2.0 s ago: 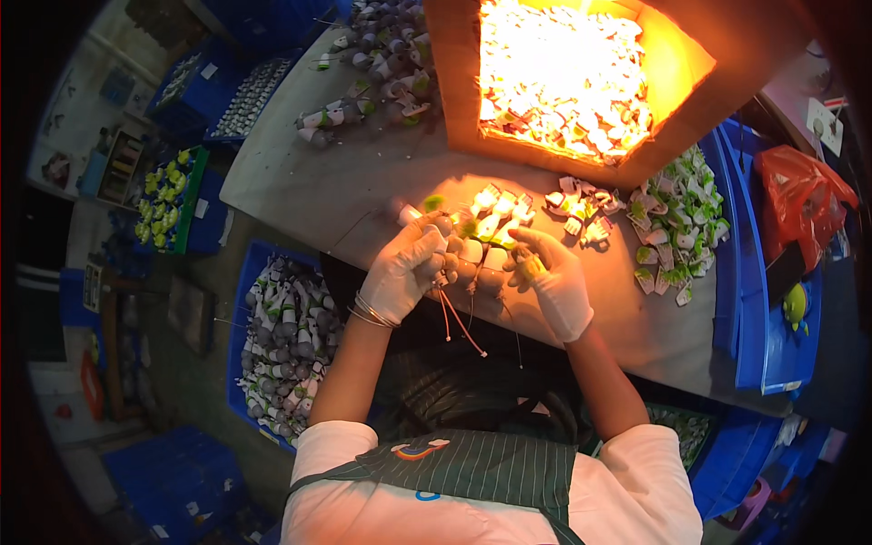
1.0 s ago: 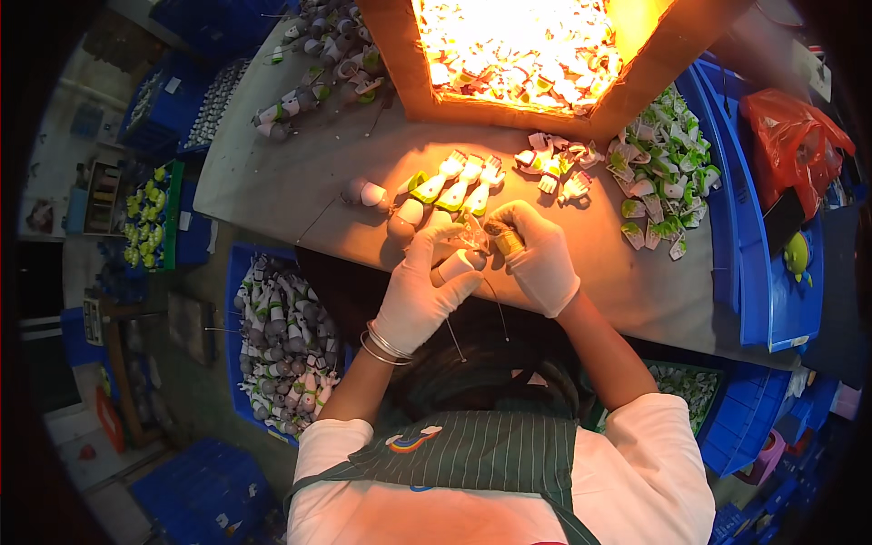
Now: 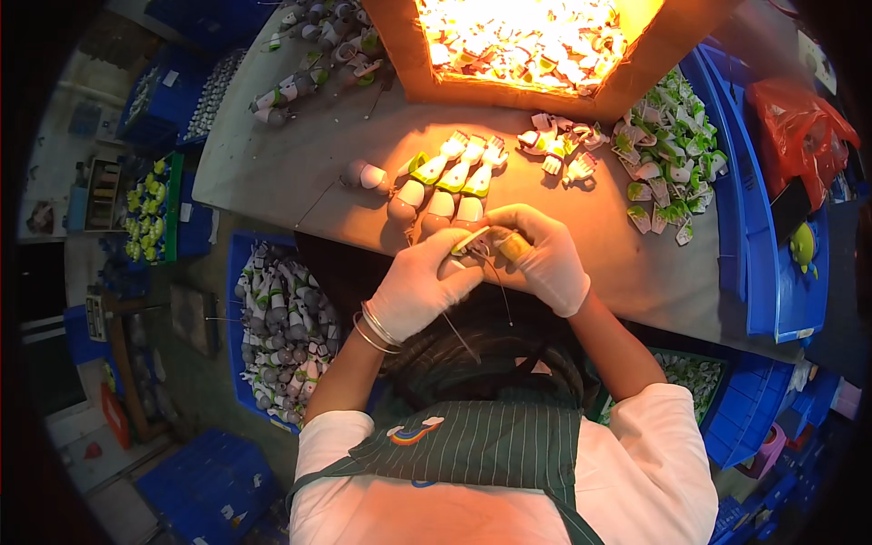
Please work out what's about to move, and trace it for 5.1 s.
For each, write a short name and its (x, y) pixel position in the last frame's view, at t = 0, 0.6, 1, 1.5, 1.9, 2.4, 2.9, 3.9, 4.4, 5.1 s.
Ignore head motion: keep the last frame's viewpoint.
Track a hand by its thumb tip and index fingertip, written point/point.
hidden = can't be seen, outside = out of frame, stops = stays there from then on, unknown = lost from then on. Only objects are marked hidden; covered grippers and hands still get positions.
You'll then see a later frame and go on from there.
white, green and gray toy arm with cord: (461, 256) (460, 251) (465, 251) (473, 247) (482, 247) (483, 250) (489, 245) (479, 218) (465, 230) (463, 263)
white toy hand piece: hidden hidden hidden (579, 169) (551, 195) (531, 209) (527, 201) (499, 155) (487, 172) (505, 241)
white and green forearm shell: hidden hidden hidden hidden hidden hidden hidden (508, 213) (491, 220) hidden
left hand: (478, 277)/(471, 240) (476, 260)/(463, 228) (482, 265)/(471, 234) (491, 251)/(490, 246) (502, 253)/(501, 234) (504, 256)/(499, 231) (507, 260)/(497, 225) (502, 224)/(489, 191) (488, 249)/(471, 207) (481, 275)/(471, 247)
right hand: (485, 241)/(481, 227) (476, 246)/(481, 228) (481, 237)/(483, 216) (570, 174)/(585, 166) (538, 197)/(542, 176) (517, 218)/(515, 202) (504, 223)/(505, 197) (516, 224)/(513, 191) (492, 232)/(491, 200) (551, 203)/(506, 221)

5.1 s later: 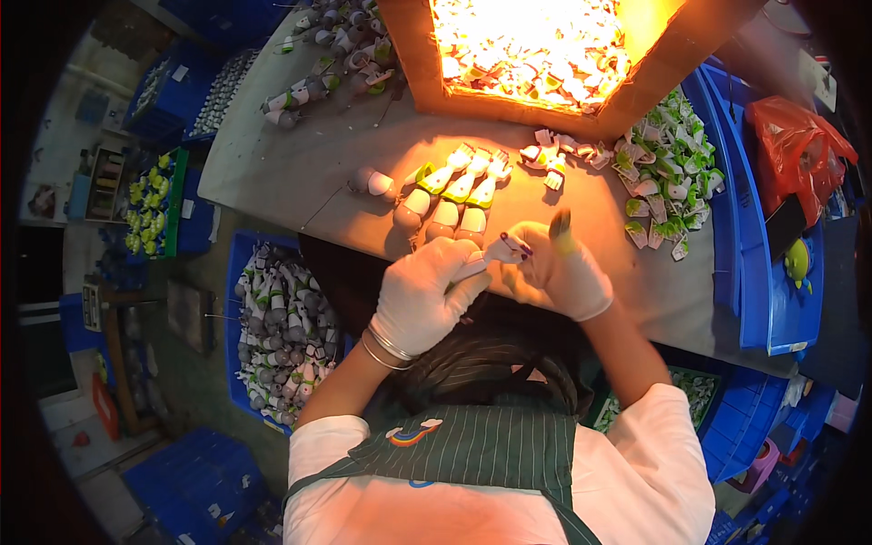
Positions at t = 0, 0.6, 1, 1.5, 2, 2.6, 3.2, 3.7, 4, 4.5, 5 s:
white, green and gray toy arm: (455, 193) (455, 193) (455, 193) (431, 183) stops
white, green and gray toy arm: (480, 198) (480, 198) (480, 198) (455, 181) (459, 171) stops
white, green and gray toy arm with cord: (466, 270) (453, 272) (427, 196) (413, 178) stops
white, green and gray toy arm with cord: (375, 183) (375, 183) (359, 191) (339, 203) (462, 261) (464, 260) (463, 260) (477, 254) (488, 263) (489, 259) (491, 256)
white toy hand piece: (508, 249) (457, 175) (430, 141) (430, 141) (430, 141) (430, 141) (430, 141) hidden hidden hidden hidden
white toy hand piece: hidden hidden hidden hidden hidden hidden hidden hidden hidden (572, 174) (529, 214)
left hand: (483, 282)/(474, 255) (482, 253)/(485, 262) (400, 180)/(403, 155) (366, 215)/(355, 187) (474, 265)/(476, 248) (486, 278)/(477, 244) (475, 268)/(483, 240) (498, 273)/(483, 247) (498, 282)/(494, 245) (507, 258)/(505, 247) (510, 264)/(505, 243)
right hand: (553, 215)/(508, 231) (499, 244)/(493, 225) (510, 240)/(517, 198) (456, 224)/(462, 170) (498, 216)/(488, 230) (495, 235)/(484, 234) (498, 242)/(483, 258) (493, 246)/(499, 225) (508, 259)/(506, 236) (568, 185)/(572, 167) (518, 228)/(514, 204)

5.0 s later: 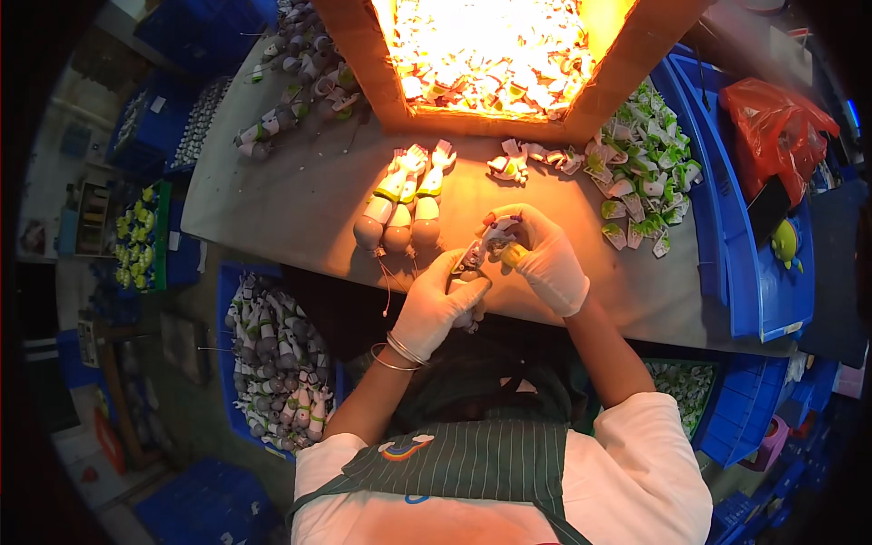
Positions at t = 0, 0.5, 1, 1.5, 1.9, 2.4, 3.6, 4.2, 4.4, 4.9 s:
white, green and gray toy arm: (403, 203) (403, 203) (403, 203) (403, 203) (403, 203) (403, 203) (403, 203) (410, 203) (410, 212) (310, 391)
white, green and gray toy arm: (429, 192) (429, 192) (429, 192) (429, 192) (429, 192) (429, 192) (429, 192) (436, 190) (434, 191) (315, 373)
white, green and gray toy arm with cord: (384, 198) (384, 198) (384, 198) (384, 198) (384, 198) (384, 198) (384, 198) (390, 204) (396, 228) (314, 405)
white, green and gray toy arm with cord: (466, 275) (474, 272) (477, 272) (447, 257) (449, 259) (447, 263) (426, 330) (380, 216) (396, 239) hidden
white toy hand piece: (501, 229) (510, 226) (507, 218) (463, 192) (472, 199) (465, 196) hidden hidden hidden hidden
white and green forearm shell: hidden hidden (612, 211) (478, 251) (474, 257) (491, 252) hidden hidden hidden hidden
left hand: (486, 280)/(481, 259) (493, 286)/(484, 253) (496, 282)/(493, 261) (468, 259)/(457, 233) (471, 272)/(459, 240) (472, 275)/(460, 240) (459, 293)/(463, 314) (389, 184)/(385, 194) (420, 192)/(420, 195) (307, 375)/(319, 352)
right hand: (491, 245)/(486, 221) (486, 250)/(494, 224) (607, 228)/(608, 211) (475, 264)/(473, 240) (471, 272)/(471, 250) (489, 260)/(488, 238) (477, 296)/(478, 282) (439, 212)/(445, 184) (422, 231)/(444, 173) (358, 410)/(303, 371)

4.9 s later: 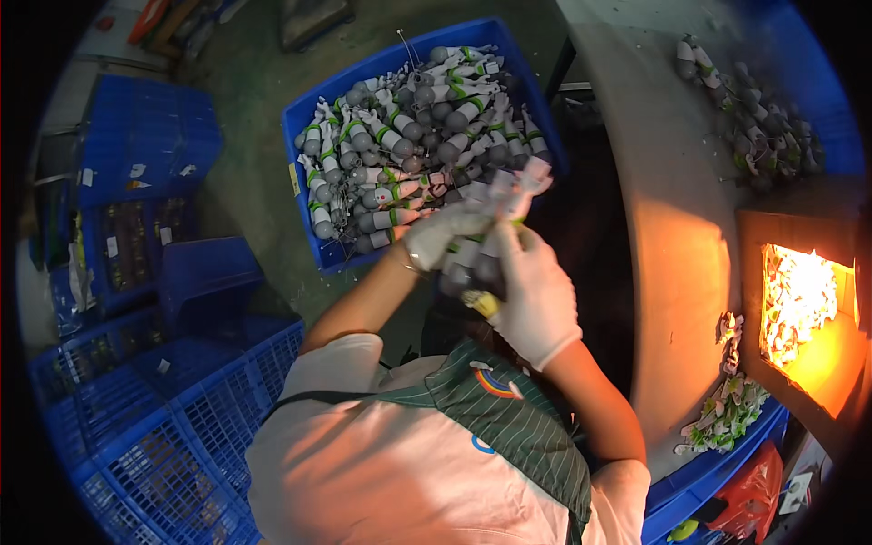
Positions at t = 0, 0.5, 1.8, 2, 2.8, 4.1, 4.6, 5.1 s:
white, green and gray toy arm with cord: hidden hidden hidden (668, 138) (668, 198) (673, 286) (656, 297) (658, 300)
gray and white toy upper arm with cord: hidden hidden (707, 120) (692, 181) (699, 207) (718, 250) stops
white and green forearm shell: hidden hidden hidden (666, 165) (697, 190) (694, 237) stops
left hand: (494, 214)/(515, 210) (479, 180)/(480, 133) (684, 107)/(691, 89) (666, 140)/(689, 122) (690, 211)/(683, 194) (696, 282)/(682, 274) (666, 315)/(670, 285) (650, 312)/(670, 295)
right hand: (485, 295)/(505, 213) (451, 243)/(470, 209) (658, 321)/(671, 316) (661, 321)/(673, 315) (688, 211)/(721, 198) (689, 300)/(688, 280) (675, 317)/(672, 303) (671, 321)/(656, 313)

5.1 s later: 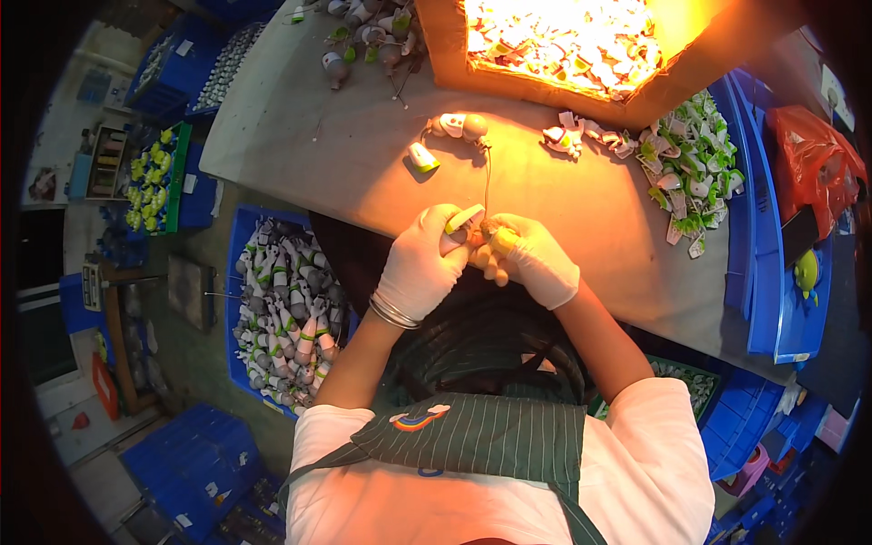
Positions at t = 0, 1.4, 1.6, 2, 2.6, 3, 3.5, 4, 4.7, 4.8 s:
white, green and gray toy arm with cord: (458, 232) (483, 229) (486, 241) (481, 239) (511, 235) (535, 227) (531, 227) (525, 234) stops
white toy hand piece: hidden (561, 140) (561, 140) (555, 136) (539, 193) (547, 189) (537, 183) (536, 181) (545, 188) (553, 196)
white and green forearm shell: hidden hidden hidden hidden hidden hidden (647, 215) (630, 205) (518, 227) (521, 230)
left hand: (467, 245)/(463, 214) (487, 253)/(480, 217) (497, 263)/(494, 226) (503, 235)/(500, 225) (517, 246)/(512, 222) (517, 248)/(512, 220) (517, 244)/(513, 223) (521, 244)/(515, 224) (512, 251)/(509, 207) (514, 257)/(512, 211)
right hand: (486, 228)/(477, 235) (488, 229)/(489, 211) (514, 219)/(518, 202) (566, 143)/(564, 128) (520, 207)/(516, 187) (537, 216)/(538, 183) (644, 217)/(649, 202) (627, 205)/(635, 197) (508, 235)/(516, 196) (510, 239)/(515, 208)

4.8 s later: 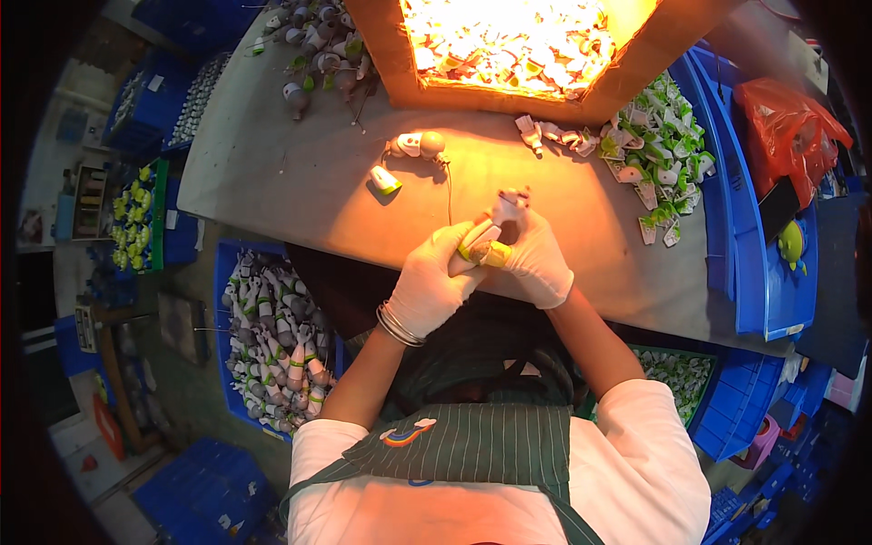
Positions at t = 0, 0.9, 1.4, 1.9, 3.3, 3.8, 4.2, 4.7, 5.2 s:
white, green and gray toy arm with cord: (471, 249) (423, 308) (478, 208) (477, 194) stops
gray and white toy upper arm with cord: (416, 143) (416, 143) (406, 178) (396, 218) (434, 240) (430, 242) (433, 242) (434, 243) (434, 249)
white and green forearm shell: (386, 180) (386, 180) hidden hidden (449, 215) (439, 216) (442, 219) stops
white toy hand piece: (510, 206) (480, 249) (508, 159) (491, 157) stops
white and green forearm shell: (484, 243) (487, 210) (488, 194) hidden hidden hidden hidden hidden hidden
left hand: (481, 269)/(474, 224) (467, 258)/(473, 286) (459, 157)/(442, 140) (406, 198)/(395, 182) (456, 249)/(439, 208) (451, 246)/(438, 219) (454, 260)/(444, 236) (442, 243)/(437, 211) (449, 248)/(433, 217)
right hand: (473, 253)/(476, 222) (497, 241)/(483, 223) (503, 166)/(495, 169) (480, 187)/(466, 177) (473, 206)/(472, 211) (459, 230)/(461, 219) (465, 221)/(470, 213) (475, 213)/(455, 234) (461, 236)/(464, 217)

